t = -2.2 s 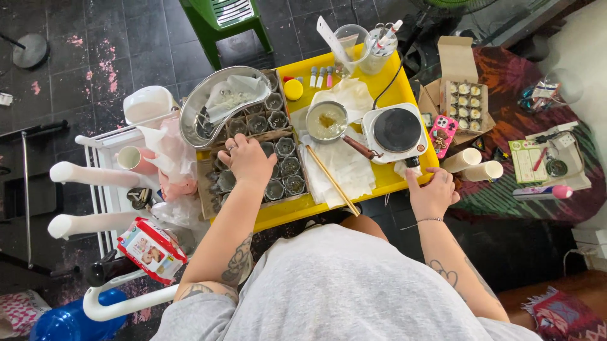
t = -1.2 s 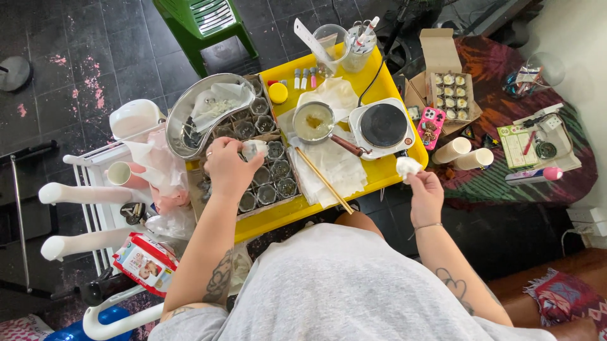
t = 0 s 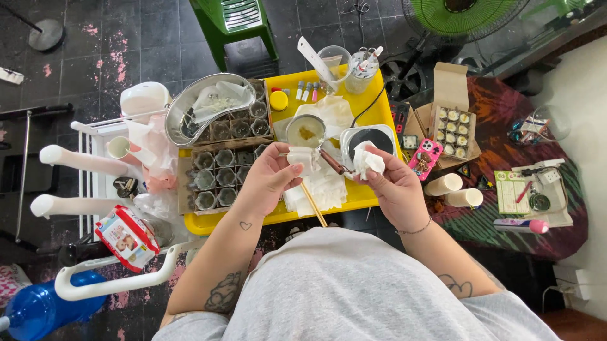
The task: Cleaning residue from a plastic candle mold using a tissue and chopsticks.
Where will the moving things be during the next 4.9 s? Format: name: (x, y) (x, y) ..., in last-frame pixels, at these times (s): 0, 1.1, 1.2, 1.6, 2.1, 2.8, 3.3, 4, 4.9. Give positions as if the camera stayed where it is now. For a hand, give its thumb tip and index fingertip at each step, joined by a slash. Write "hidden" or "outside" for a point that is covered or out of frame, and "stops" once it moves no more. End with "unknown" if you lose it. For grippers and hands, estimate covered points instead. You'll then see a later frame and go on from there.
small translucent candle mold: (303, 159) (314, 176) (309, 175) (312, 180) (309, 187) (312, 193) (311, 196) (308, 176) (303, 176)
crumpled white tissue: (367, 161) (334, 150) (340, 147) (335, 167) (335, 168) (340, 179) (349, 155) (327, 168) (348, 188)
left hand: (298, 165)/(295, 151) (314, 193)/(303, 166) (309, 193)/(301, 163) (308, 192)/(307, 165) (305, 199)/(306, 171) (306, 207)/(309, 178) (302, 212)/(311, 165) (312, 195)/(300, 162) (304, 195)/(289, 163)
right hand: (370, 175)/(367, 149) (338, 151)/(328, 156) (350, 145)/(338, 151) (334, 182)/(332, 159) (332, 180)/(329, 173) (336, 193)/(333, 174) (362, 155)/(347, 139) (351, 173)/(328, 152) (367, 178)/(344, 160)

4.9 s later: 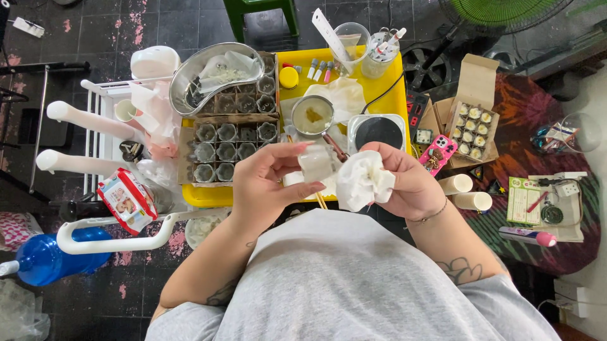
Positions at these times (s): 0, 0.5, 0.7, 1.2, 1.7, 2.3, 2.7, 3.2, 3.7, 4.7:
small translucent candle mold: (318, 163) (324, 162) (327, 167) (326, 169) (325, 165) (321, 155) (325, 155) (330, 158) (328, 164) (344, 166)
crumpled white tissue: (363, 181) (344, 156) (349, 158) (352, 172) (349, 164) (363, 148) (348, 163) (371, 160) (359, 178) (373, 135)
left hand: (317, 182)/(305, 148) (328, 185)/(312, 151) (330, 188)/(312, 157) (327, 193)/(314, 156) (325, 189)/(314, 153) (317, 174)/(313, 140) (321, 168)/(318, 140) (324, 173)/(322, 144) (322, 175)/(323, 146) (337, 183)/(337, 151)
right hand: (385, 172)/(363, 151) (360, 160)/(347, 145) (342, 177)/(347, 152) (353, 175)/(358, 169) (352, 174)/(354, 159) (370, 150)/(369, 131) (339, 172)/(351, 158) (371, 169)/(374, 156) (369, 187)/(353, 184) (380, 140)/(370, 131)

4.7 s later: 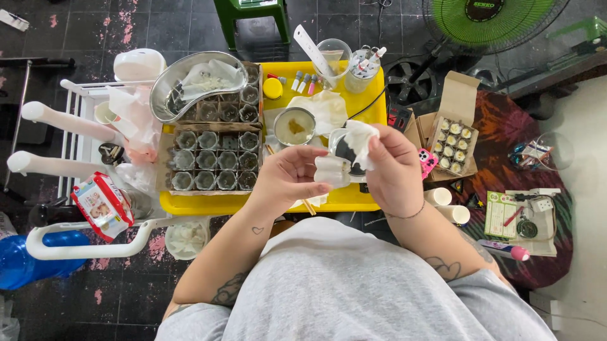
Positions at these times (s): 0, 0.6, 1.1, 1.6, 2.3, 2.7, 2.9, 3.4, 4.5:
small translucent candle mold: (332, 171) (303, 169) (313, 159) (305, 148) (310, 164) (308, 163) (308, 166) (305, 169) (313, 166)
crumpled white tissue: (360, 142) (339, 168) (339, 176) (361, 157) (339, 164) (340, 161) (340, 166) (363, 157) (342, 165)
left hand: (324, 188)/(325, 156) (288, 178)/(305, 151) (307, 178)/(308, 143) (295, 154)/(304, 128) (300, 171)/(311, 146) (297, 171)/(310, 146) (297, 174)/(309, 147) (295, 179)/(309, 147) (303, 181)/(310, 146)
right hand: (367, 146)/(357, 138) (344, 181)/(349, 168) (339, 173)/(338, 167) (368, 158)/(365, 154) (350, 179)/(335, 174) (345, 179)/(336, 173) (344, 180)/(336, 176) (371, 155)/(376, 153) (343, 171)/(347, 169)

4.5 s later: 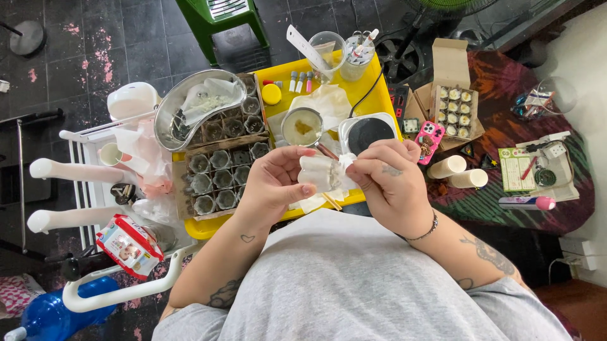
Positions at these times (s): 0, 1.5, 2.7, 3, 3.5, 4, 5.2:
small translucent candle mold: (318, 173) (327, 181) (310, 175) (315, 179) (306, 171) (307, 179) (313, 160)
crumpled white tissue: (346, 168) (337, 158) (341, 165) (345, 174) (340, 165) (339, 181) (340, 161)
left hand: (312, 190)/(311, 154) (324, 204)/(320, 165) (301, 192)/(304, 155) (307, 197)/(310, 159) (298, 186)/(300, 150) (290, 188)/(303, 157) (321, 181)/(303, 149)
right hand: (348, 174)/(353, 171) (352, 162)/(347, 158) (350, 163)/(343, 154) (342, 172)/(345, 162) (348, 163)/(337, 150) (346, 177)/(341, 174) (333, 173)/(344, 159)

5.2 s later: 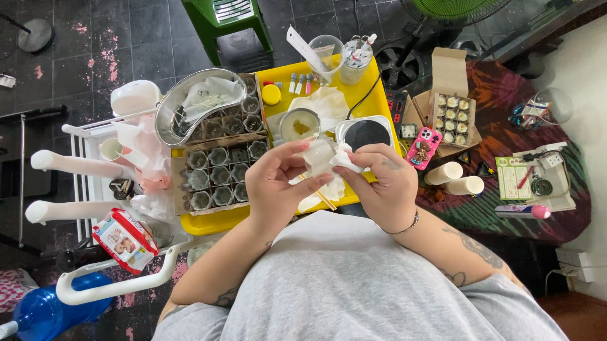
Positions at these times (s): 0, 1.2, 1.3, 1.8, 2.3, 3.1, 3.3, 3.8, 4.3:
small translucent candle mold: (319, 157) (319, 157) (321, 156) (318, 153) (319, 156) (305, 165) (312, 165) (315, 161) (308, 158)
crumpled white tissue: (345, 159) (347, 161) (352, 151) (344, 148) (345, 153) (364, 151) (344, 154) (347, 162) (379, 177)
left hand: (326, 179)/(309, 146) (318, 178)/(308, 142) (319, 178)/(309, 141) (319, 174)/(306, 140) (321, 177)/(305, 143) (294, 181)/(300, 144) (313, 189)/(302, 149) (320, 182)/(305, 147) (306, 177)/(297, 140)
right hand: (338, 171)/(350, 157) (343, 173)/(351, 160) (348, 161)/(355, 151) (347, 169)/(352, 153) (349, 161)/(352, 151) (378, 145)/(373, 132) (363, 147)/(355, 147) (333, 172)/(351, 160) (355, 187)/(366, 179)

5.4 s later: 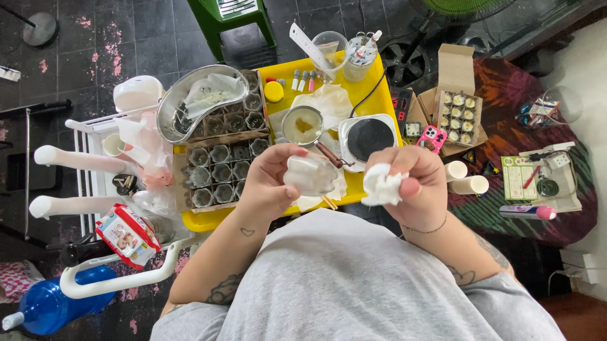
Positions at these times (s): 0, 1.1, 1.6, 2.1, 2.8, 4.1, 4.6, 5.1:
small translucent candle mold: (309, 176) (330, 198) (332, 204) (328, 202) (311, 203) (330, 212) (319, 211) (328, 217)
crumpled white tissue: (381, 186) (355, 179) (370, 171) (350, 184) (361, 182) (351, 188) (362, 193) (358, 211)
left hand: (300, 195)/(303, 156) (329, 225)/(320, 190) (330, 231)/(322, 198) (328, 228)/(317, 196) (303, 233)/(297, 194) (323, 236)/(319, 212) (315, 236)/(304, 212) (322, 242)/(319, 216)
right hand: (405, 201)/(388, 194) (355, 197)/(365, 193) (399, 171)/(395, 168) (352, 206)/(361, 197) (371, 191)/(381, 184) (351, 191)/(364, 186) (364, 201)/(376, 185) (357, 224)/(365, 215)

